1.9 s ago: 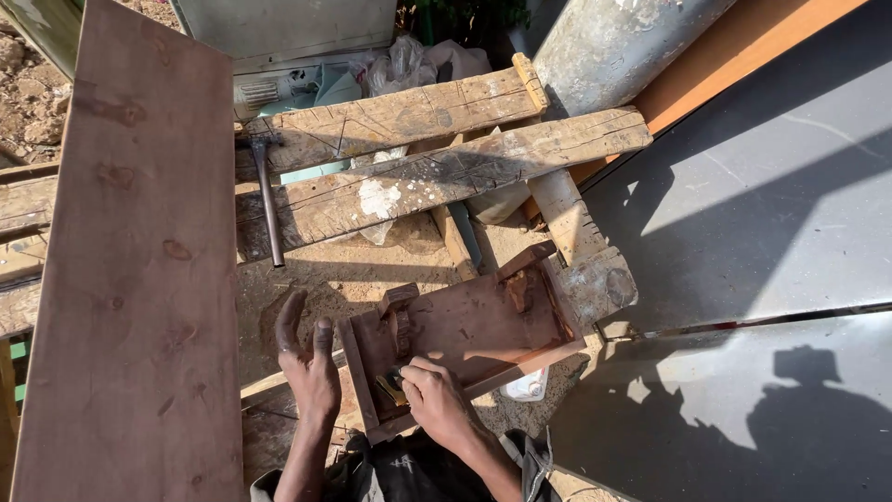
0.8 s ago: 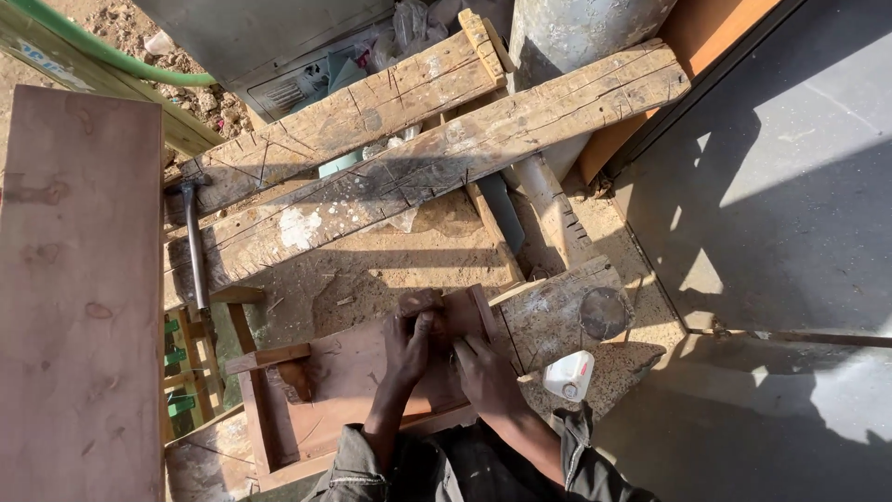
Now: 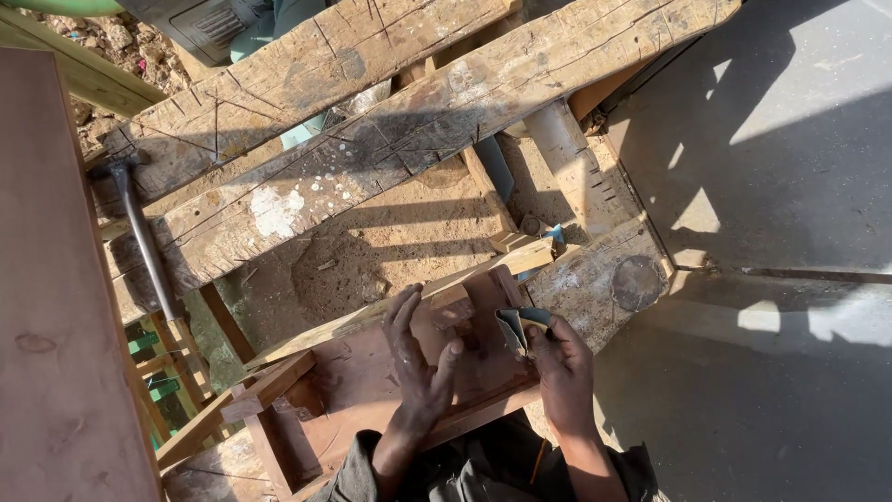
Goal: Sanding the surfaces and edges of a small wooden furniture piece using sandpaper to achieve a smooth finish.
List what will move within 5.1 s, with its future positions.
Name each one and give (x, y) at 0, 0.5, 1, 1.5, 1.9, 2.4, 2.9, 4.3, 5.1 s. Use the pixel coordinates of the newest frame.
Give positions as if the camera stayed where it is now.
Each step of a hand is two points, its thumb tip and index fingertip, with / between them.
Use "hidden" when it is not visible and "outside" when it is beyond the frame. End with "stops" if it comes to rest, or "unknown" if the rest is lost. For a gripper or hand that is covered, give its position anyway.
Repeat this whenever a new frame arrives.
small reddish-brown wooden furniture piece: (379, 383) (379, 383) (379, 383) (364, 370) (369, 353) (364, 345) (368, 347) (367, 360) (367, 364)
folded dark sandpaper: (520, 328) (531, 356) (530, 334) (486, 279) (471, 259) (478, 300) (472, 284) (473, 274) hidden
left hand: (452, 342)/(427, 303) (505, 374)/(514, 352) unknown
right hand: (530, 330)/(516, 314) (522, 369)/(521, 364) (515, 327)/(507, 314) (490, 298)/(478, 278) (468, 276)/(474, 268) (480, 304)/(480, 292) (472, 295)/(475, 278) (474, 289)/(469, 278) (468, 280)/(464, 281)

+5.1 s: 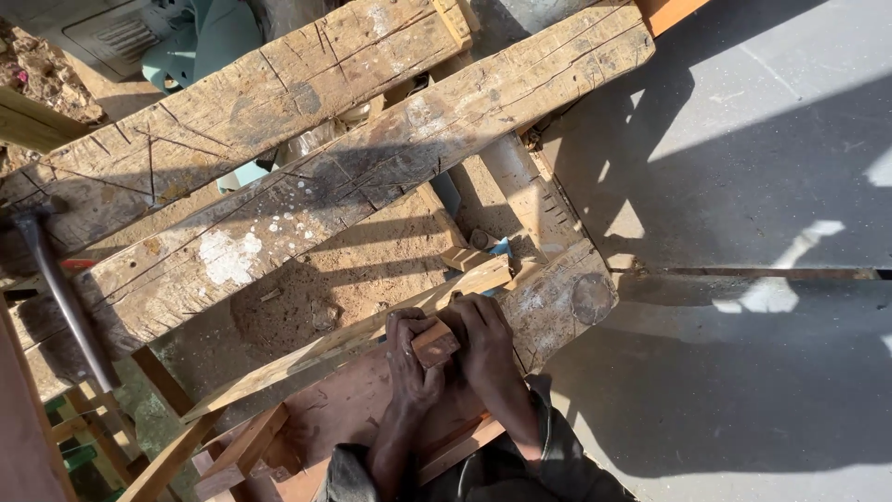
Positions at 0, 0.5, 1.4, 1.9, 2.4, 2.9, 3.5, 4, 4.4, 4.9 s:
small reddish-brown wooden furniture piece: (355, 416) (363, 429) (377, 456) (382, 448) (383, 454) (387, 454) (377, 453) (390, 442) (406, 433) (409, 420)
folded dark sandpaper: hidden hidden (473, 329) (506, 315) (467, 339) (471, 297) (496, 322) (461, 315) (511, 342) (579, 343)
left hand: (446, 348)/(432, 322) (449, 349)/(432, 320) (448, 389)/(390, 340) (466, 361)/(415, 330) (471, 368)/(416, 329) (465, 370)/(415, 333) (461, 366)/(413, 330) (486, 380)/(421, 324) (495, 384)/(439, 331) (478, 381)/(421, 329)
right hand: (451, 317)/(448, 318) (466, 339)/(450, 326) (471, 332)/(470, 307) (495, 319)/(488, 300) (464, 351)/(456, 331) (486, 308)/(463, 300) (484, 335)/(486, 324) (459, 319)/(455, 314) (503, 343)/(501, 333) (569, 338)/(564, 326)

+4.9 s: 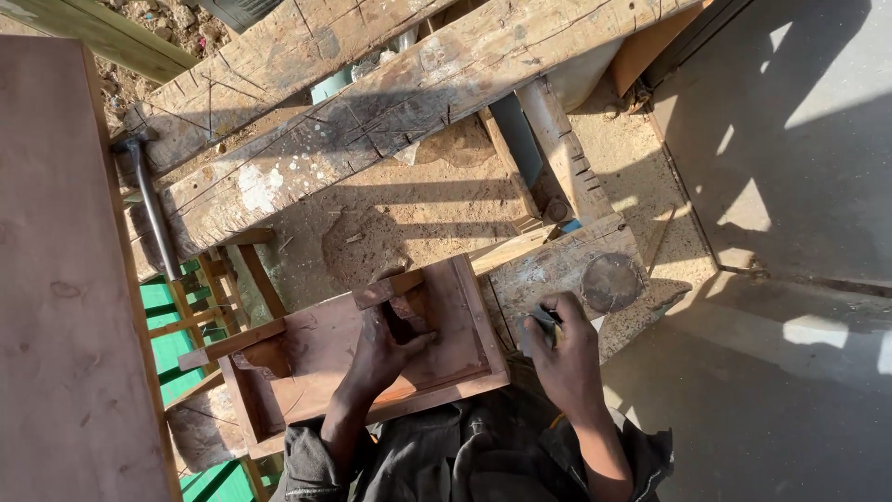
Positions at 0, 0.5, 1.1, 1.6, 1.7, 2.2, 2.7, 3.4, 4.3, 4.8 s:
small reddish-brown wooden furniture piece: (360, 354) (366, 354) (356, 359) (355, 357) (351, 357) (351, 362) (352, 356) (347, 360) (362, 340) (388, 254)
folded dark sandpaper: (544, 323) (459, 316) (447, 331) (437, 352) (436, 355) (443, 335) (463, 301) (437, 303) hidden hidden
left hand: (439, 338)/(394, 276) (429, 338)/(383, 267) (432, 342)/(383, 270) (431, 335)/(387, 270) (434, 337)/(391, 270) (438, 338)/(393, 274) (439, 342)/(386, 270) (420, 343)/(379, 264) (238, 372)/(241, 347) unknown
right hand: (532, 315)/(533, 303) (453, 333)/(462, 305) (430, 327)/(439, 291) (423, 338)/(435, 290) (421, 337)/(432, 275) (444, 322)/(443, 274) (451, 312)/(449, 277) (427, 300)/(424, 279) (433, 373)/(486, 379) (384, 177)/(416, 157)

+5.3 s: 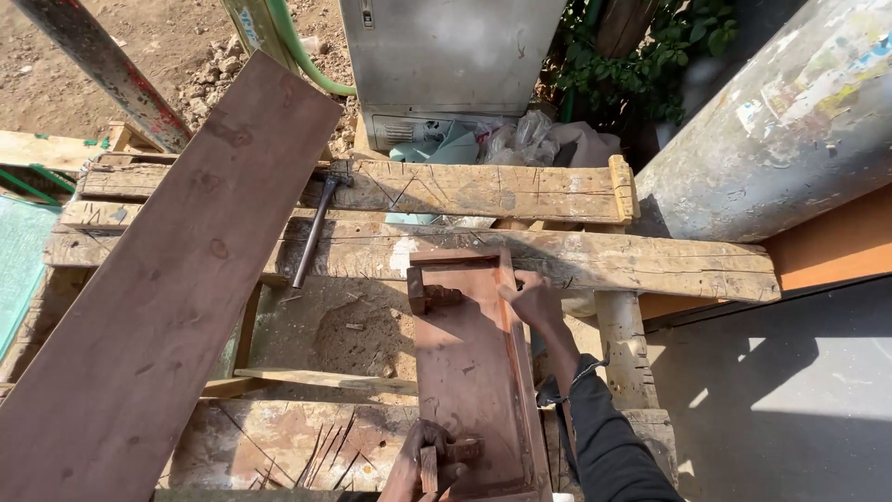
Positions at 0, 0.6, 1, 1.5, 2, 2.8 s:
folded dark sandpaper: (519, 284) (519, 387) (470, 430) (436, 401) (471, 362) (470, 300)
left hand: (460, 465)/(439, 459) (463, 421)/(453, 402) (451, 423)/(449, 410) (421, 401)/(425, 377) (395, 319)/(400, 336) (442, 316)/(436, 297)
right hand: (500, 288)/(515, 279) (515, 377)/(507, 353) (455, 412)/(462, 402) (416, 390)/(425, 374) (463, 355)/(474, 345) (466, 301)/(470, 295)

